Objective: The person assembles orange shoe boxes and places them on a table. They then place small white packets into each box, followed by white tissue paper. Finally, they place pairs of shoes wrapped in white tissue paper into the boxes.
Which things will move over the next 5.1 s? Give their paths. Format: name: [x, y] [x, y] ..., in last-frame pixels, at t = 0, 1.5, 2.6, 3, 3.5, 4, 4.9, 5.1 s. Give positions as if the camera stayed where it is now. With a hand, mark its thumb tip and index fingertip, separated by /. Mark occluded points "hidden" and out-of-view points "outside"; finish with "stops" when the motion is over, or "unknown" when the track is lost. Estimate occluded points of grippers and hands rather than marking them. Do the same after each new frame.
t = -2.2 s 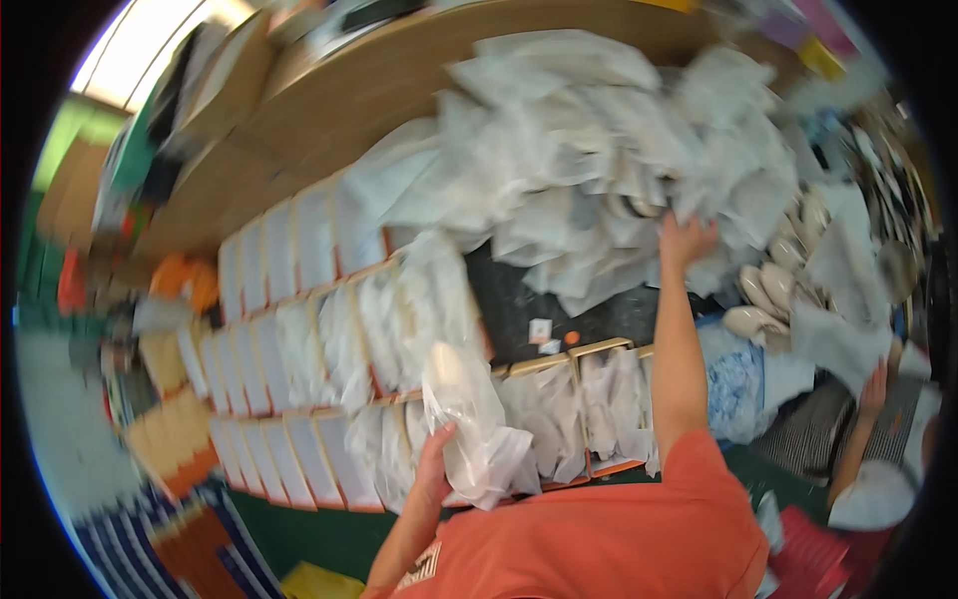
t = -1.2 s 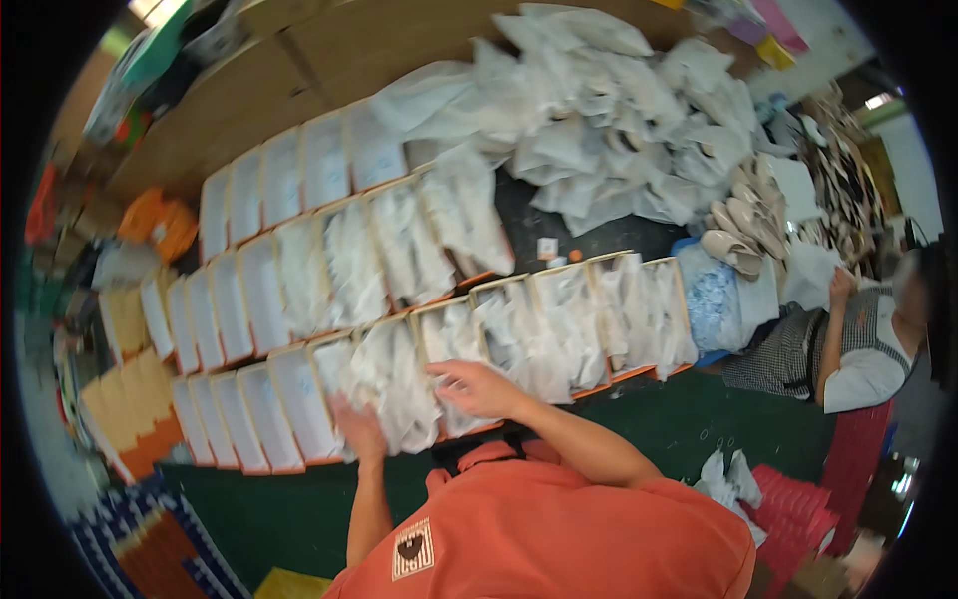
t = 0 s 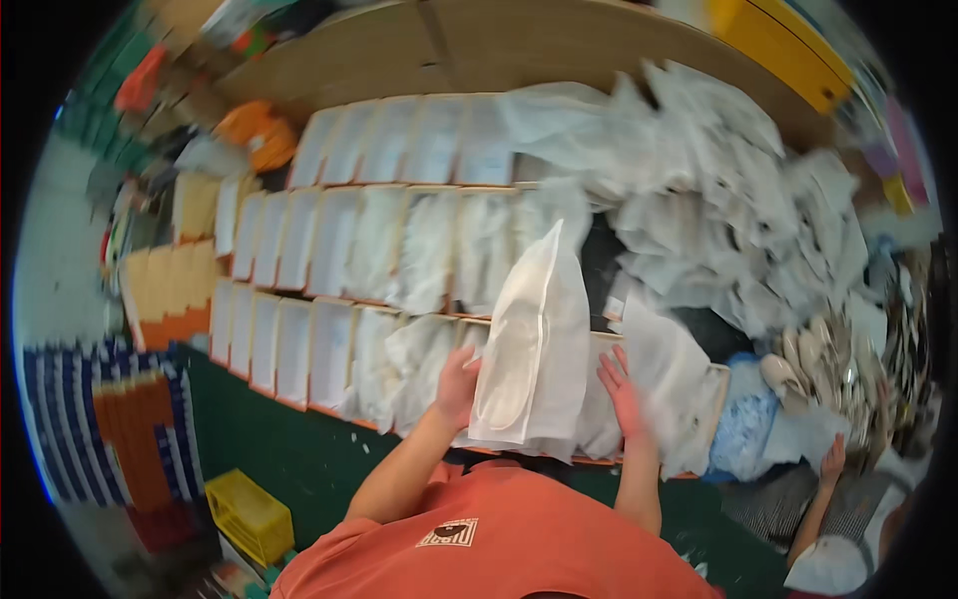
cream shoe in white wrapping: [524, 347] [333, 243] stops
cream shoe in white wrapping: [662, 367] [352, 245] stops
cream shoe in white wrapping: hidden [631, 159] [288, 385] [335, 333] [326, 355] stops
cream shoe in white wrapping: hidden [740, 298] [489, 411] [345, 345] [345, 355] stops
cream shoe in white wrapping: hidden [678, 267] [678, 267] [678, 267] [678, 267] [651, 286] [290, 246] [294, 242]
cream shoe in white wrapping: hidden hidden hidden [669, 332] [738, 313] [723, 322] [311, 236] [311, 236]
left hand: [485, 350]/[517, 341] [637, 204]/[624, 196] [278, 396]/[293, 384] [337, 371]/[326, 350] [493, 319]/[491, 300] [634, 314]/[635, 301] [309, 257]/[297, 246] [316, 264]/[308, 255]
right hand: [639, 375]/[630, 355] [734, 297]/[728, 301] [468, 390]/[466, 369] [322, 354]/[335, 335] [728, 308]/[723, 317] [712, 363]/[716, 344] [248, 353]/[243, 321] [393, 382]/[386, 359]

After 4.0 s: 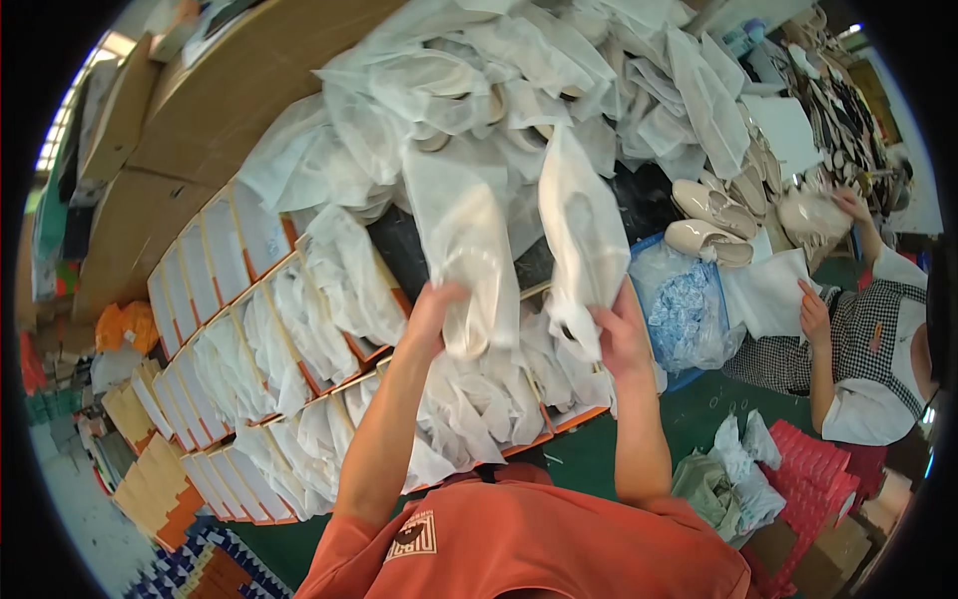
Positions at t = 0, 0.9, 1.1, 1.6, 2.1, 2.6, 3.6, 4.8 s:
cream shoe in white wrapping: [467, 255] [199, 394] stops
cream shoe in white wrapping: [581, 240] [203, 385] stops
cream shoe in white wrapping: hidden hidden hidden hidden hidden hidden [518, 167] [259, 459]
cream shoe in white wrapping: hidden hidden hidden hidden hidden hidden [678, 124] [261, 470]
left hand: [470, 293]/[473, 271] [215, 394]/[204, 389] [216, 405]/[207, 401] unknown
right hand: [595, 291]/[594, 263] [212, 512]/[195, 490] [309, 477]/[293, 461] [448, 341]/[443, 328] [429, 321]/[426, 305] [499, 336]/[495, 318] [663, 147]/[656, 147] [265, 547]/[250, 528]

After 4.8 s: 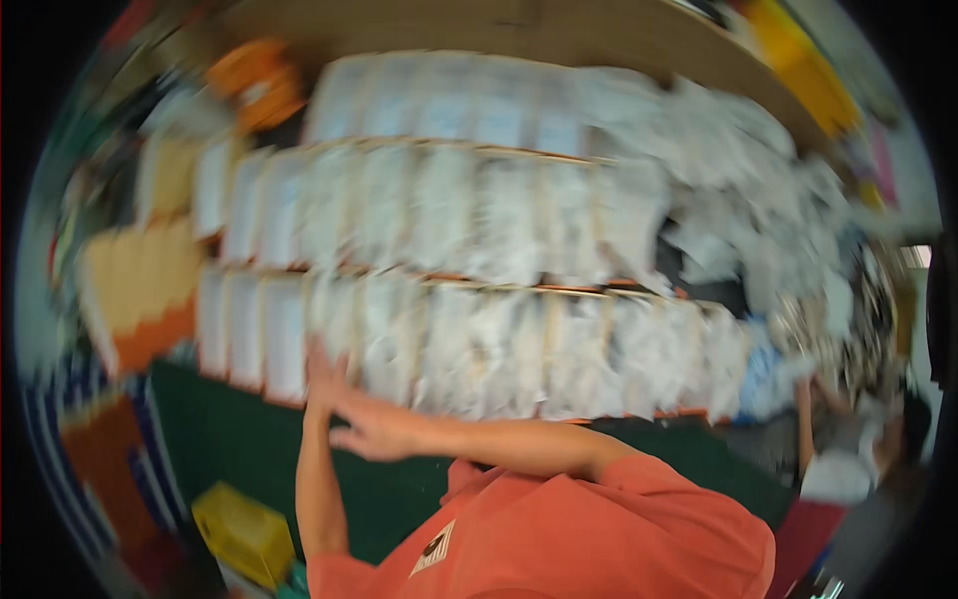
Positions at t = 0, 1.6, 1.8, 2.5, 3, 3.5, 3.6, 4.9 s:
cream shoe in white wrapping: hidden [576, 333] [310, 276] [293, 194] hidden hidden hidden [281, 200]
cream shoe in white wrapping: hidden [652, 298] [464, 279] [298, 203] stops
cream shoe in white wrapping: hidden hidden hidden [721, 248] [706, 261] [714, 259] [705, 262] [275, 309]
cream shoe in white wrapping: hidden hidden hidden hidden [788, 247] [770, 260] [727, 274] [298, 311]
left hand: [336, 364]/[312, 343] [531, 322]/[552, 322] [314, 287]/[327, 283] [291, 230]/[277, 218] [661, 275]/[655, 247] [662, 277]/[648, 258] [645, 297]/[633, 285] [289, 320]/[270, 316]
right hand: [342, 433]/[326, 398] [647, 309]/[634, 293] [468, 255]/[455, 252] [647, 274]/[649, 267] [694, 276]/[688, 274] [750, 266]/[755, 271] [722, 287]/[714, 277] [618, 327]/[618, 314]

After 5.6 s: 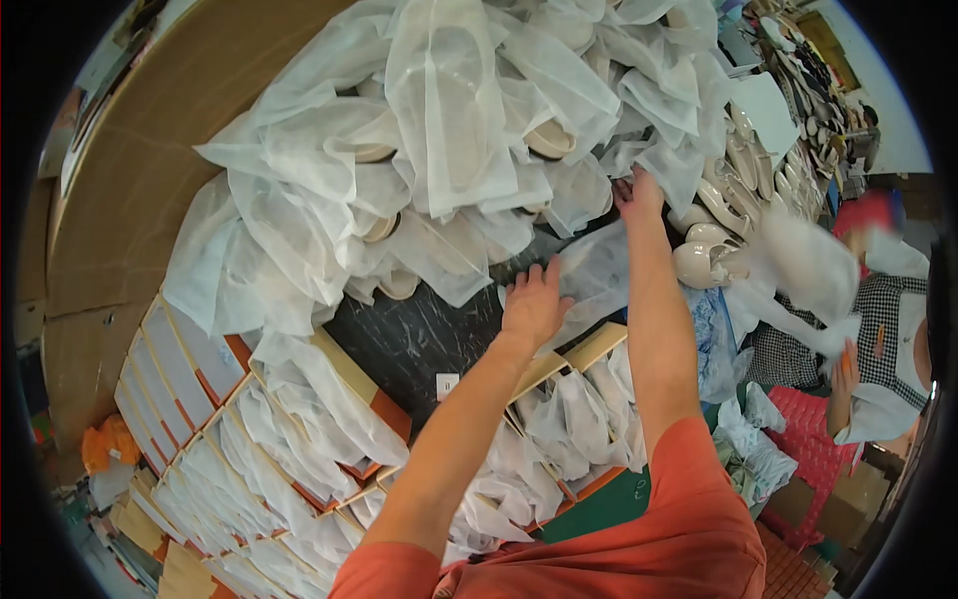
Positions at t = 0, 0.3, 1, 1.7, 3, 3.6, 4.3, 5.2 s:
cream shoe in white wrapping: [587, 277] [523, 336] [257, 525] [165, 360] stops
cream shoe in white wrapping: [659, 162] [624, 217] [355, 374] [173, 353] stops
cream shoe in white wrapping: hidden hidden [443, 433] [562, 310] [210, 335] [188, 293] [194, 331] [194, 331]
cream shoe in white wrapping: hidden hidden hidden hidden [248, 330] [228, 325] [206, 320] [206, 320]
cream shoe in white wrapping: hidden hidden hidden hidden [580, 273] [580, 273] [297, 471] [148, 403]
cream shoe in white wrapping: hidden hidden hidden hidden hidden hidden [598, 184] [159, 390]
left hand: [570, 305]/[550, 266] [509, 376]/[487, 349] [250, 512]/[255, 493] [217, 350]/[204, 337] [191, 341]/[186, 335] [227, 242]/[213, 213] [273, 499]/[300, 480] [187, 410]/[167, 390]
right hand: [634, 164]/[633, 166] [598, 240]/[598, 229] [368, 466]/[347, 436] [529, 299]/[598, 290] [208, 356]/[216, 325] [586, 283]/[591, 270] [599, 224]/[599, 224] [174, 543]/[150, 515]

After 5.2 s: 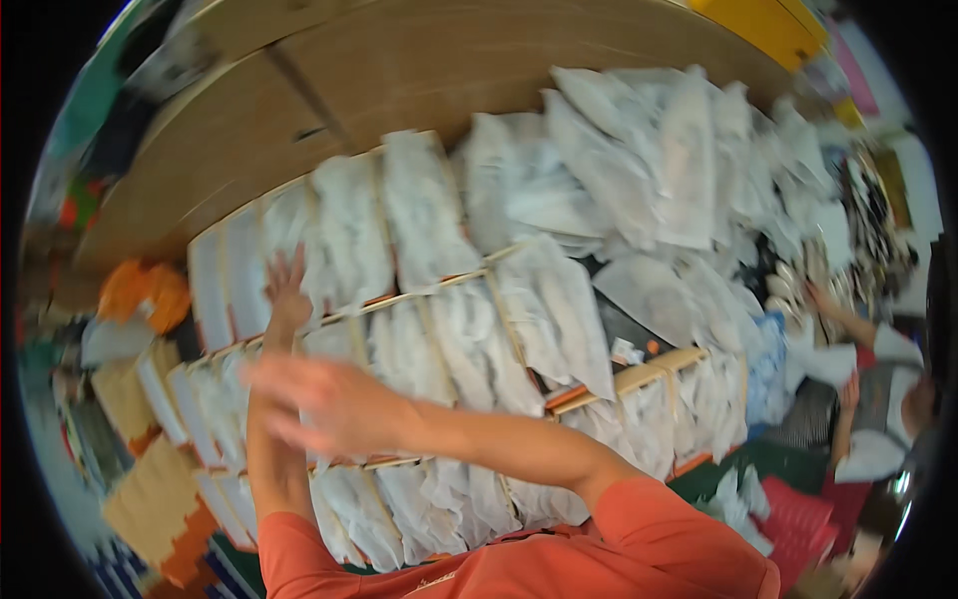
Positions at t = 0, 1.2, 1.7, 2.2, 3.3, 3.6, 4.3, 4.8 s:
cream shoe in white wrapping: hidden [613, 316] [478, 407] [435, 429] [225, 327] [240, 257] hidden hidden
cream shoe in white wrapping: hidden hidden [735, 220] [708, 349] [304, 289] [261, 259] stops
cream shoe in white wrapping: hidden [654, 352] [654, 352] [654, 352] hidden hidden [612, 351] [533, 457]
cream shoe in white wrapping: hidden hidden hidden hidden hidden hidden [790, 271] [772, 256]
left hand: [305, 285]/[292, 252] [567, 310]/[568, 306] [437, 429]/[467, 415] [384, 445]/[382, 433] [230, 297]/[238, 292] [287, 292]/[277, 266] [546, 443]/[538, 420] [539, 468]/[521, 452]
right hand: [286, 424]/[266, 370] [734, 279]/[731, 275] [730, 230]/[736, 242] [728, 380]/[717, 364] [284, 307]/[297, 284] [292, 444]/[276, 415] [627, 370]/[639, 344] [780, 268]/[759, 262]

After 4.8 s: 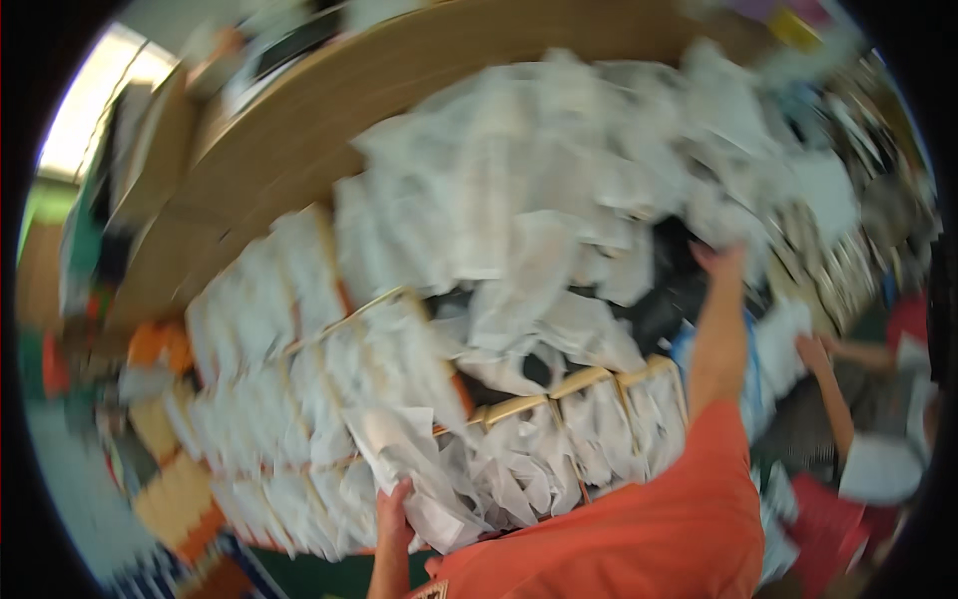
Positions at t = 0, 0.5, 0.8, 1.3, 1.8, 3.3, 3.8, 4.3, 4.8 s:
cream shoe in white wrapping: [412, 472] [391, 501] [307, 519] [261, 491] [246, 503] [246, 503] [246, 503] hidden hidden
cream shoe in white wrapping: [726, 222] [586, 351] [384, 453] [257, 498] [257, 498] [257, 498] [257, 498] hidden hidden
cream shoe in white wrapping: [591, 329] hidden hidden hidden [573, 321] [257, 535] [225, 500] [226, 512] hidden
cream shoe in white wrapping: hidden hidden hidden hidden hidden [404, 381] [243, 490] [243, 490] hidden
left hand: [409, 482]/[406, 467] [378, 504]/[392, 490] [292, 531]/[305, 516] [271, 496]/[261, 493] [295, 470]/[282, 459] [263, 535]/[272, 521] [247, 502]/[234, 497] [276, 506]/[262, 499] [522, 395]/[515, 340]
right hand: [740, 234]/[717, 231] [594, 382]/[568, 366] [374, 476]/[366, 465] [270, 582]/[252, 565] [603, 335]/[616, 313] [385, 449]/[386, 430] [257, 582]/[245, 569] [591, 357]/[601, 334] [567, 355]/[552, 339]

